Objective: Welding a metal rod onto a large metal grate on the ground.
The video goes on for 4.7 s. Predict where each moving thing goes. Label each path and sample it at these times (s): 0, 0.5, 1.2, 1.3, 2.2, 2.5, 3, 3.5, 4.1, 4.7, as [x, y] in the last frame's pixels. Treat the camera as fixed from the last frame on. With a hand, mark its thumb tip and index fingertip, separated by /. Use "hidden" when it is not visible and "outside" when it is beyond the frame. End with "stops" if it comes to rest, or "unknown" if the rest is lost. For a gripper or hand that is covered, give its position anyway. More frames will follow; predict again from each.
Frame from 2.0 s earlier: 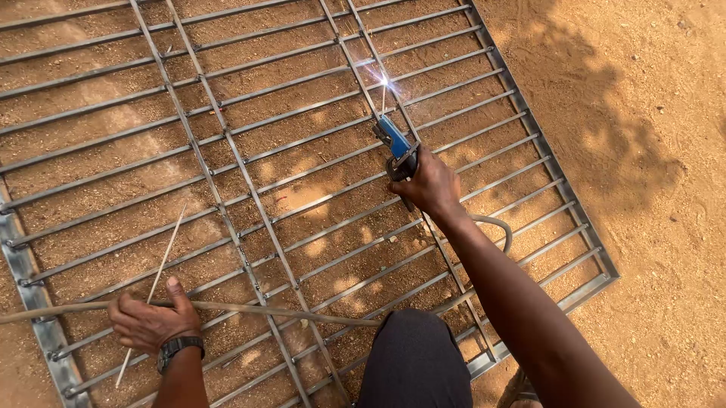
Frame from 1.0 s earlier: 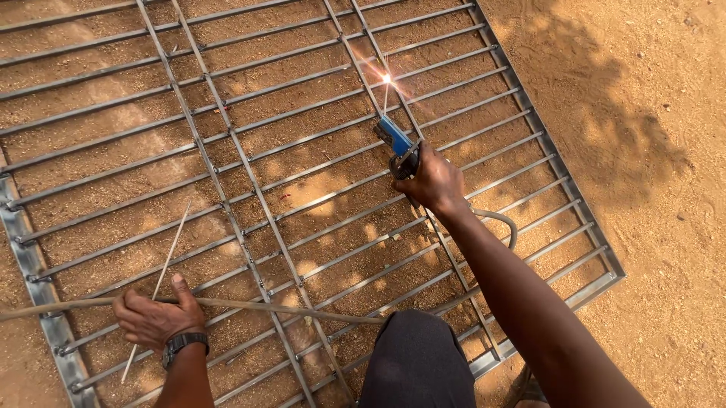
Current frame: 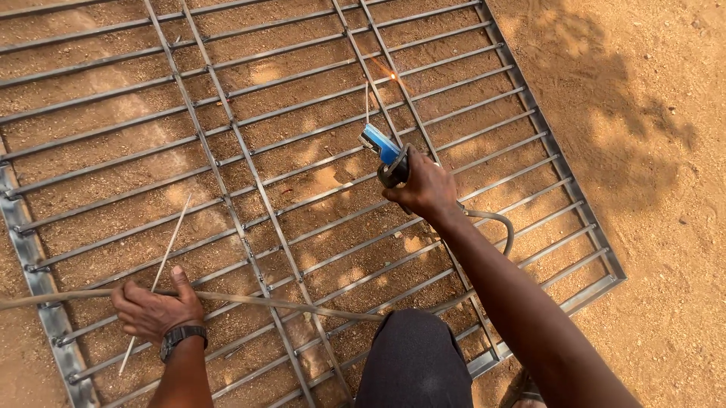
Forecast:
blue and black electrode holder with electrode: [391, 160] [390, 157] [389, 158] [389, 157] [388, 161] [387, 160] [430, 204] [439, 204] stops
right hand: [385, 197]/[406, 155] [383, 196]/[406, 152] [380, 195]/[407, 149] [380, 195]/[405, 153] [383, 195]/[402, 165] [379, 195]/[401, 164] [415, 237]/[437, 198] [422, 236]/[450, 209] [423, 233]/[448, 213] [425, 229]/[449, 212]

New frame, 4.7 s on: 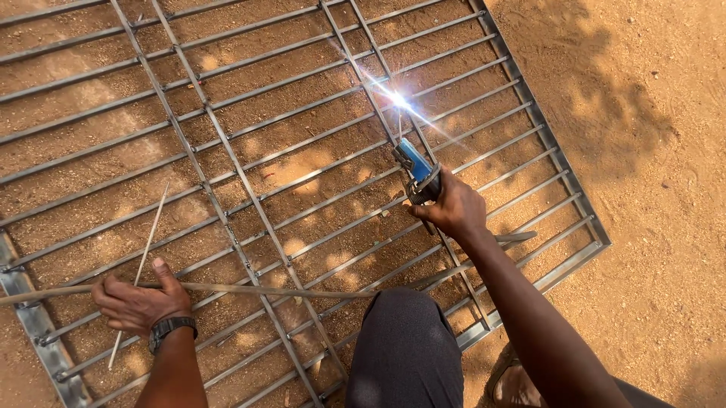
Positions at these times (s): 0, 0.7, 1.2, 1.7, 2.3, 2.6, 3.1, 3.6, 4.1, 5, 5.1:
blue and black electrode holder with electrode: [422, 179] [422, 179] [421, 177] [404, 190] [402, 190] [403, 190] [401, 191] [401, 192] [442, 224] [451, 234] [451, 234]
right hand: [411, 206]/[435, 188] [410, 209]/[431, 192] [407, 211]/[438, 170] [400, 223]/[421, 175] [396, 225]/[414, 184] [396, 224]/[414, 184] [396, 225]/[420, 177] [396, 224]/[417, 180] [426, 261]/[448, 220] [436, 268]/[461, 233] [435, 268]/[460, 233]

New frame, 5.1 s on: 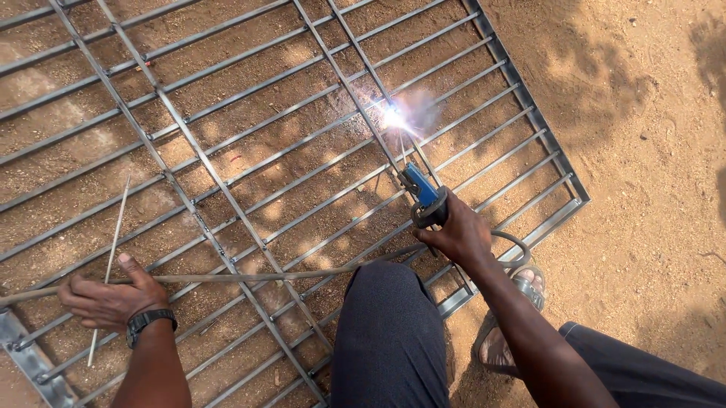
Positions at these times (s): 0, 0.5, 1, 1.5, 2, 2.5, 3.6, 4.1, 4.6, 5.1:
blue and black electrode holder with electrode: [428, 203] [427, 205] [427, 202] [426, 202] [425, 202] [411, 215] [408, 216] [403, 218] stops
right hand: [414, 238]/[437, 201] [414, 238]/[436, 200] [415, 237]/[436, 205] [414, 235]/[433, 202] [414, 234]/[432, 201] [404, 249]/[420, 210] [400, 250]/[419, 208] [396, 252]/[416, 203] [395, 251]/[413, 207] [396, 247]/[411, 214]

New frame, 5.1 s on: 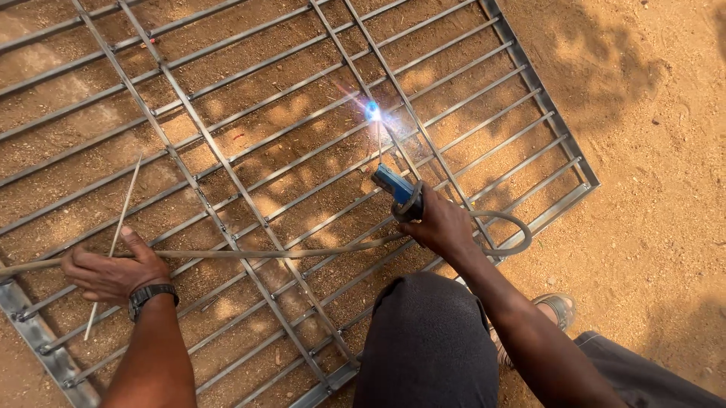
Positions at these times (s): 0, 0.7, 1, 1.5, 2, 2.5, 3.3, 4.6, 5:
blue and black electrode holder with electrode: [406, 198] [558, 239] [495, 229] [459, 226] [458, 225] [457, 223] [453, 223] [441, 233] [440, 233]
grey welding cable: [263, 254] [293, 254] [279, 258] stops
right hand: [399, 228]/[415, 195] [532, 286]/[549, 270] [481, 265]/[501, 230] [448, 257]/[469, 224] [449, 257]/[468, 220] [449, 254]/[467, 219] [446, 254]/[467, 225] [438, 266]/[450, 228] [437, 264]/[451, 224]

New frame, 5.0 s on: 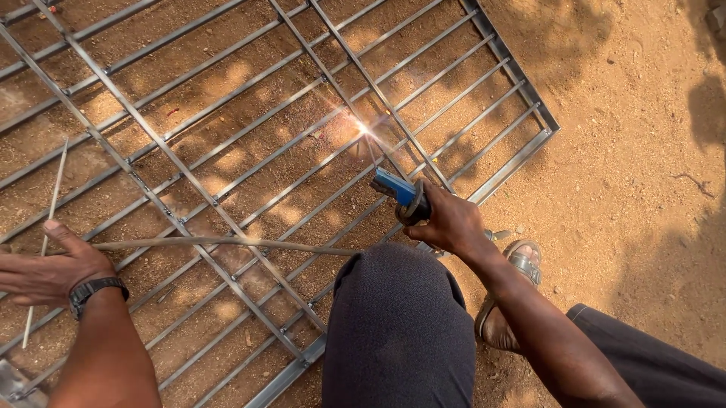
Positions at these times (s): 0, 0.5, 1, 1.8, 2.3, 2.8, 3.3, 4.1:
blue and black electrode holder with electrode: [410, 199] [406, 199] [405, 199] [405, 198] [402, 201] [478, 222] [453, 225] [453, 223]
long thin welding rod: [45, 243] [41, 244] [38, 244] [42, 244] [39, 244] [31, 240] [24, 271] [24, 268]
left hand: [53, 234]/outside [43, 222]/outside [41, 225]/outside [41, 223]/outside [41, 222]/outside [34, 225]/[20, 252] [39, 231]/[38, 259] [34, 230]/[32, 257]
right hand: [408, 231]/[420, 189] [405, 230]/[416, 190] [400, 232]/[415, 198] [403, 233]/[419, 185] [401, 231]/[414, 181] [460, 254]/[492, 209] [445, 259]/[470, 209] [445, 260]/[473, 208]

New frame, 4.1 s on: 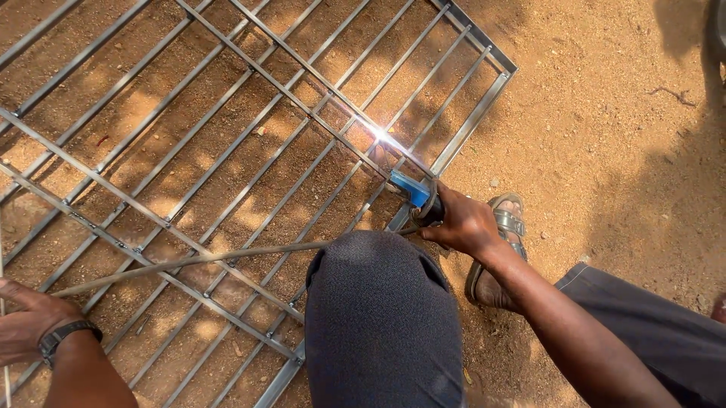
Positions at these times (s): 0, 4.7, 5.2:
blue and black electrode holder with electrode: [423, 197] [559, 103] [496, 145]
long thin welding rod: [3, 329] [17, 282] [62, 220]
grey welding cable: [218, 256] [250, 240] [268, 231]
left hand: [2, 290]/[10, 316] [29, 267]/outside unknown
right hand: [421, 237]/[441, 178] [526, 130]/[541, 117] [500, 149]/[487, 143]

